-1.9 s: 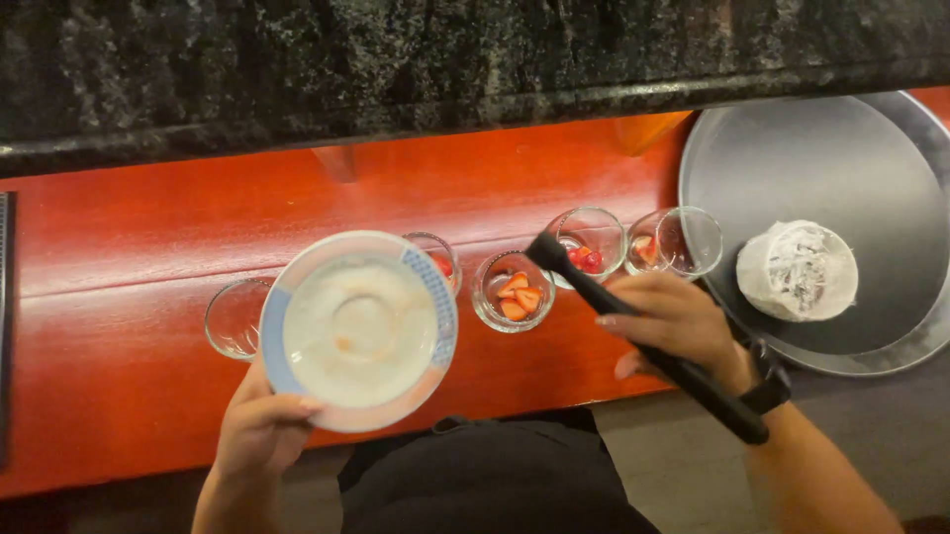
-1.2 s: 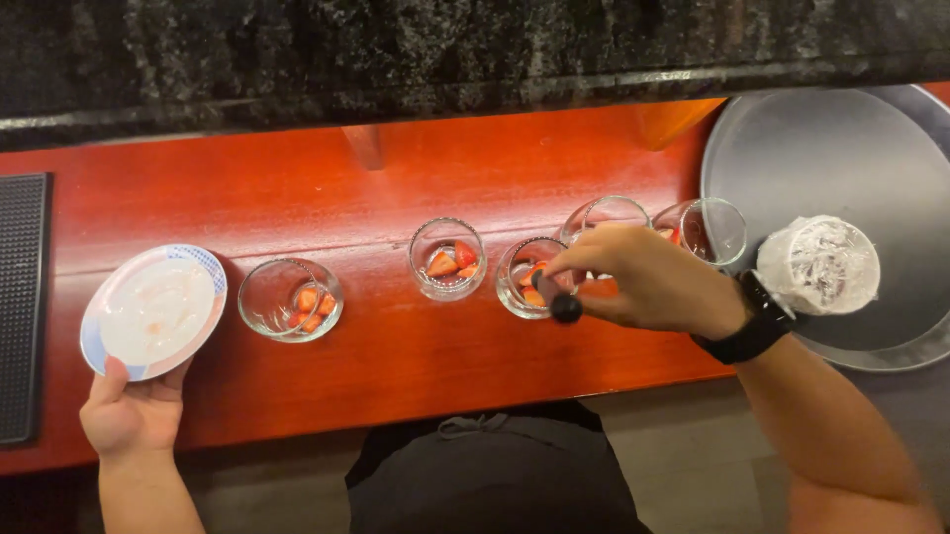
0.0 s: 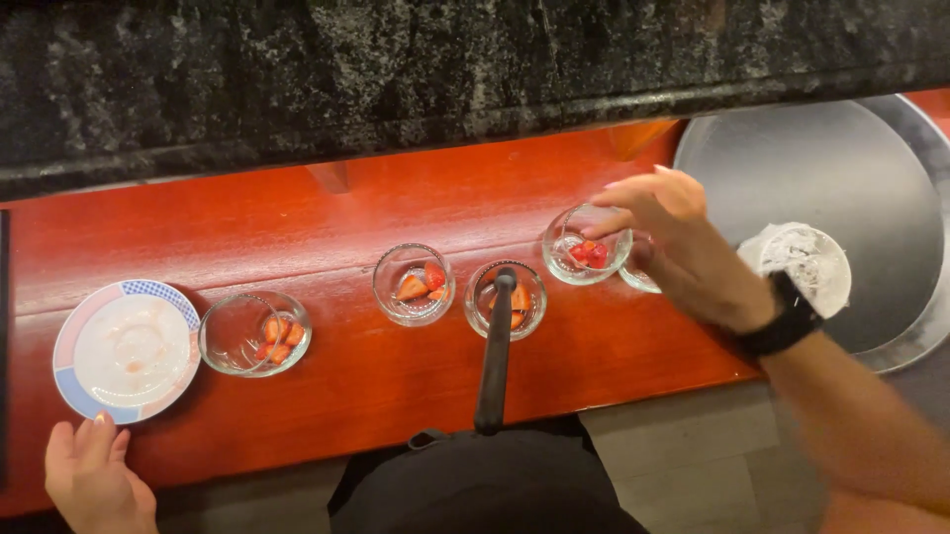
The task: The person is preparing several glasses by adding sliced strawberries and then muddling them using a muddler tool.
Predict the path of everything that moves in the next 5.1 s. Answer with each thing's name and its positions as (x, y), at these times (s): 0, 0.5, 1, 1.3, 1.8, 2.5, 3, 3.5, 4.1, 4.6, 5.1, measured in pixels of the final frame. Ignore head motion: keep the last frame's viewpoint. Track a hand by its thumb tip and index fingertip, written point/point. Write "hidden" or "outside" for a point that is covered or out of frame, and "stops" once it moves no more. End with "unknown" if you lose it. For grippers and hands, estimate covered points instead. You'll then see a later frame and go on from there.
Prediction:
black muddler: (496, 352) (496, 352) (496, 352) (496, 352) (679, 316) (234, 393) (242, 398) (208, 393) (179, 383) (215, 374) (248, 347)
clear glass with strawberries: (255, 334) (255, 334) (255, 334) (255, 334) (248, 359) (222, 379) (222, 379) (215, 372) (242, 371) (216, 365) (245, 330)
left hand: (99, 420)/(81, 445) (446, 434)/(427, 418) (319, 428)/(317, 418) (237, 410)/(104, 414) (277, 402)/(199, 324) outside (187, 498)/(222, 477) (130, 393)/(178, 387) (142, 399)/(180, 339) (177, 442)/(191, 332) (119, 492)/(47, 456)
right hand: (628, 255)/(585, 218) (623, 340)/(629, 282) (497, 464)/(470, 414) (472, 456)/(560, 402) (701, 436)/(720, 455) (130, 403)/(178, 442) (136, 414)/(211, 432) (85, 395)/(161, 423) (43, 377)/(128, 411) (98, 379)/(153, 420) (174, 337)/(204, 383)

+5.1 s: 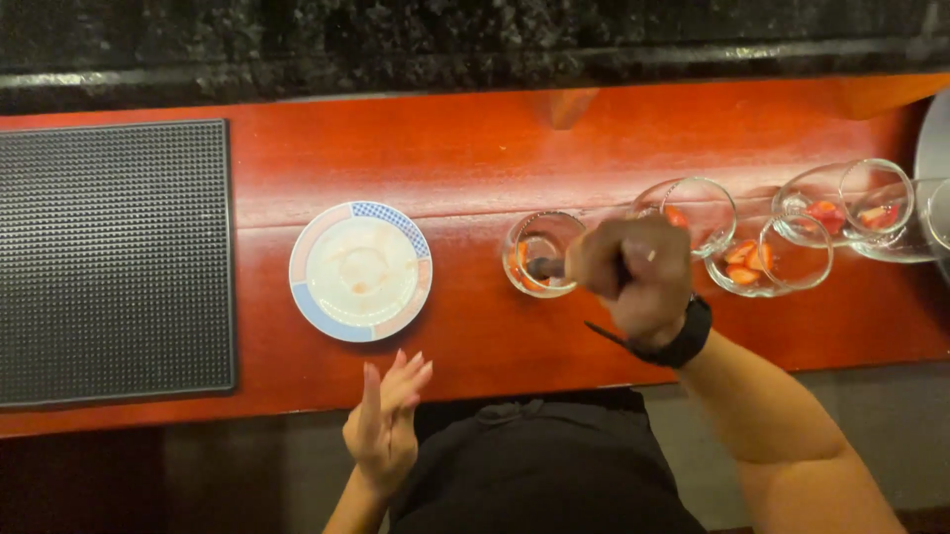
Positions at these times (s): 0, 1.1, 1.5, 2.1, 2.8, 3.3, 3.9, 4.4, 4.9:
black muddler: (591, 268) (546, 231) (595, 237) (568, 222) (580, 245) (582, 236) (586, 256) (587, 260) (588, 249)
left hand: (416, 400)/(366, 358) (563, 291)/(517, 215) (571, 295)/(520, 217) (570, 294)/(521, 217) (575, 301)/(528, 219) (574, 297)/(526, 216) (572, 289)/(524, 220) (573, 300)/(528, 221) (571, 300)/(527, 219)
right hand: (626, 244)/(604, 297) (542, 231)/(558, 269) (610, 219)/(620, 275) (574, 201)/(582, 253) (590, 233)/(600, 284) (597, 230)/(602, 275) (619, 269)/(613, 308) (610, 265)/(612, 307) (596, 244)/(602, 286)

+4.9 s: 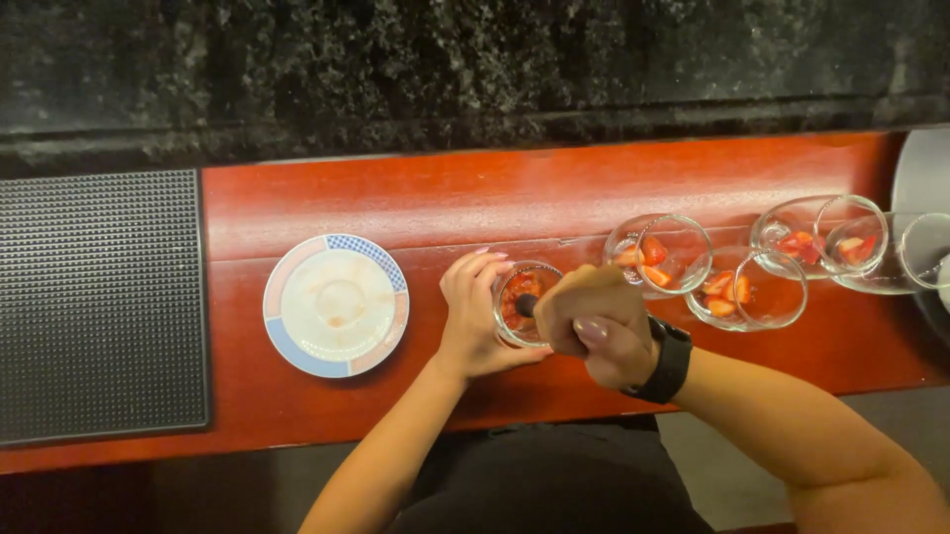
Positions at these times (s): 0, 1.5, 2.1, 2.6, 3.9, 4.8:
black muddler: (564, 319) (572, 313) (561, 316) (724, 279) (741, 343) (749, 358)
clear glass with strawberries: (531, 304) (537, 306) (527, 297) (526, 283) stops
clear glass with strawberries: (658, 255) (658, 255) (658, 255) (658, 255) (657, 332) (659, 340)
left hand: (554, 346)/(507, 268) (569, 350)/(513, 271) (560, 340)/(498, 264) (562, 351)/(477, 252) (673, 376)/(637, 298) (675, 377)/(631, 303)
right hand: (568, 328)/(578, 360) (575, 300)/(585, 336) (574, 331)/(579, 361) (935, 250)/(836, 282) (768, 348)/(759, 389) (772, 355)/(755, 385)

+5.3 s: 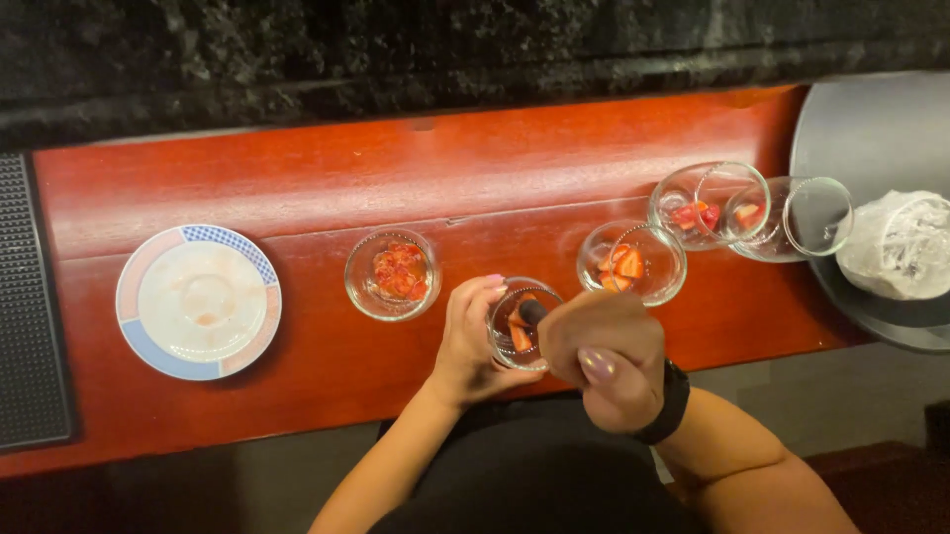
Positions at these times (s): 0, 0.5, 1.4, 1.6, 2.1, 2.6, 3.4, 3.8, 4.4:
black muddler: (568, 340) (545, 281) (566, 316) (556, 335) (577, 355) (593, 363) (565, 368) (544, 380) (582, 343)
clear glass with strawberries: (525, 322) (521, 300) (527, 312) (524, 313) stops
left hand: (552, 359)/(502, 293) (546, 353)/(500, 290) (552, 350)/(503, 285) (552, 352)/(499, 285) (546, 360)/(500, 288) (548, 360)/(499, 287) (549, 358)/(498, 285) (539, 342)/(485, 283) (549, 358)/(495, 285)
right hand: (576, 352)/(579, 393) (572, 306)/(583, 351) (595, 324)/(598, 363) (593, 347)/(599, 394) (627, 371)/(620, 414) (643, 367)/(630, 413) (575, 419)/(585, 423) (543, 434)/(550, 450) (606, 333)/(602, 372)

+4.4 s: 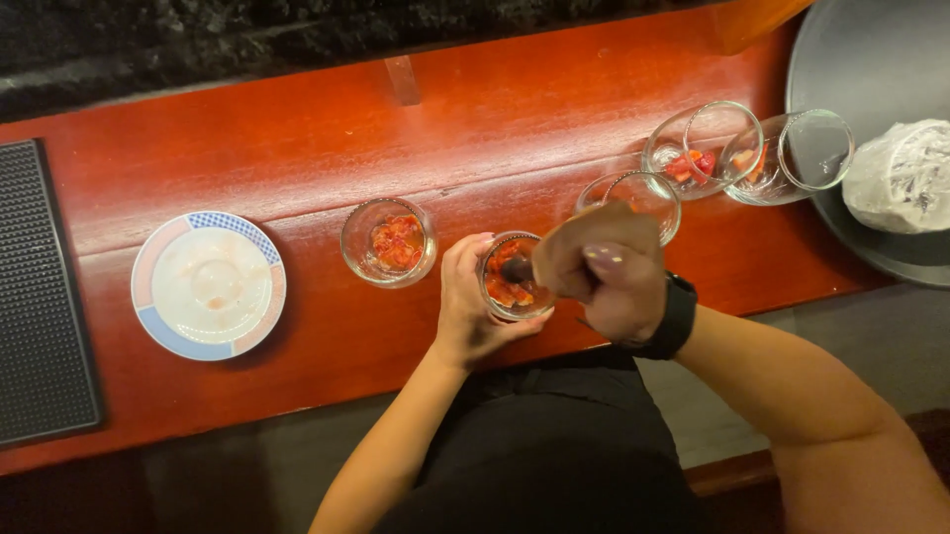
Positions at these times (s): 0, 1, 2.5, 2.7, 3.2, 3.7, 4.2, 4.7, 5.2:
black muddler: (561, 267) (530, 299) (531, 282) (542, 265) (840, 239) (736, 171) (804, 160) (706, 219) (747, 159)
clear glass with strawberries: (518, 276) (518, 276) (519, 274) (519, 273) (512, 257) stops
clear glass with strawberries: (702, 150) (702, 150) (702, 150) (702, 150) (702, 150) (702, 150) (702, 150) (711, 134) (717, 92)
left hand: (548, 316)/(488, 244) (549, 313)/(490, 243) (550, 315)/(491, 243) (547, 312)/(490, 241) (626, 362)/(621, 331) (685, 235)/(616, 193) (682, 243)/(620, 193) (674, 246)/(617, 196) (674, 250)/(611, 190)
right hand: (581, 249)/(586, 298) (532, 317)/(547, 352) (542, 296)/(553, 336) (577, 276)/(575, 319) outside (771, 142)/(748, 201) (902, 136)/(847, 213) (711, 246)/(704, 274) (769, 138)/(758, 189)

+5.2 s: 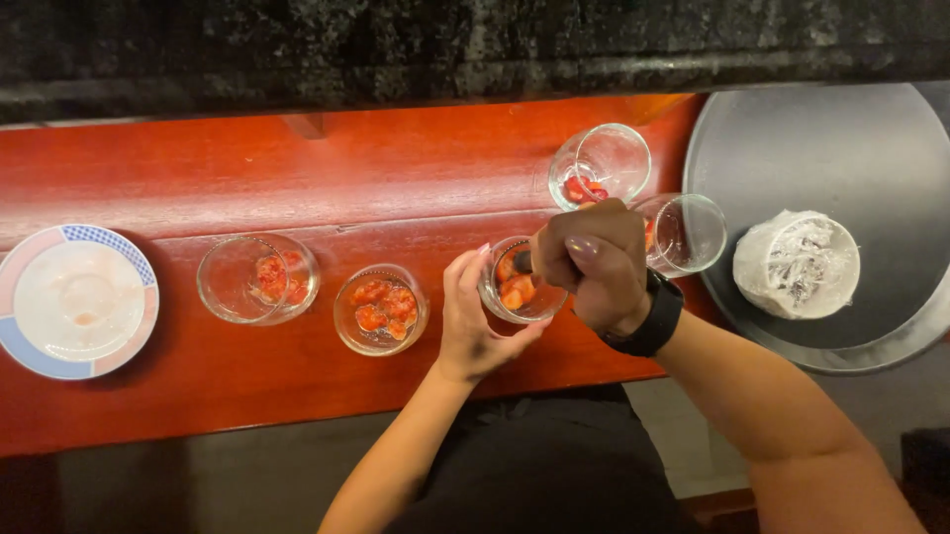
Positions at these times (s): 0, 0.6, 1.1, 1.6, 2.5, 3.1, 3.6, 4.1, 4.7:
black muddler: (555, 257) (543, 263) (546, 272) (555, 292) (535, 284) (557, 261) (532, 270) (585, 270) (548, 281)
right hand: (564, 243)/(573, 285) (551, 266)/(567, 309) (553, 268)/(571, 312) (585, 271)/(574, 315) (530, 285)/(554, 326) (591, 275)/(597, 325) (544, 271)/(556, 312) (608, 262)/(611, 315) (546, 276)/(566, 320)

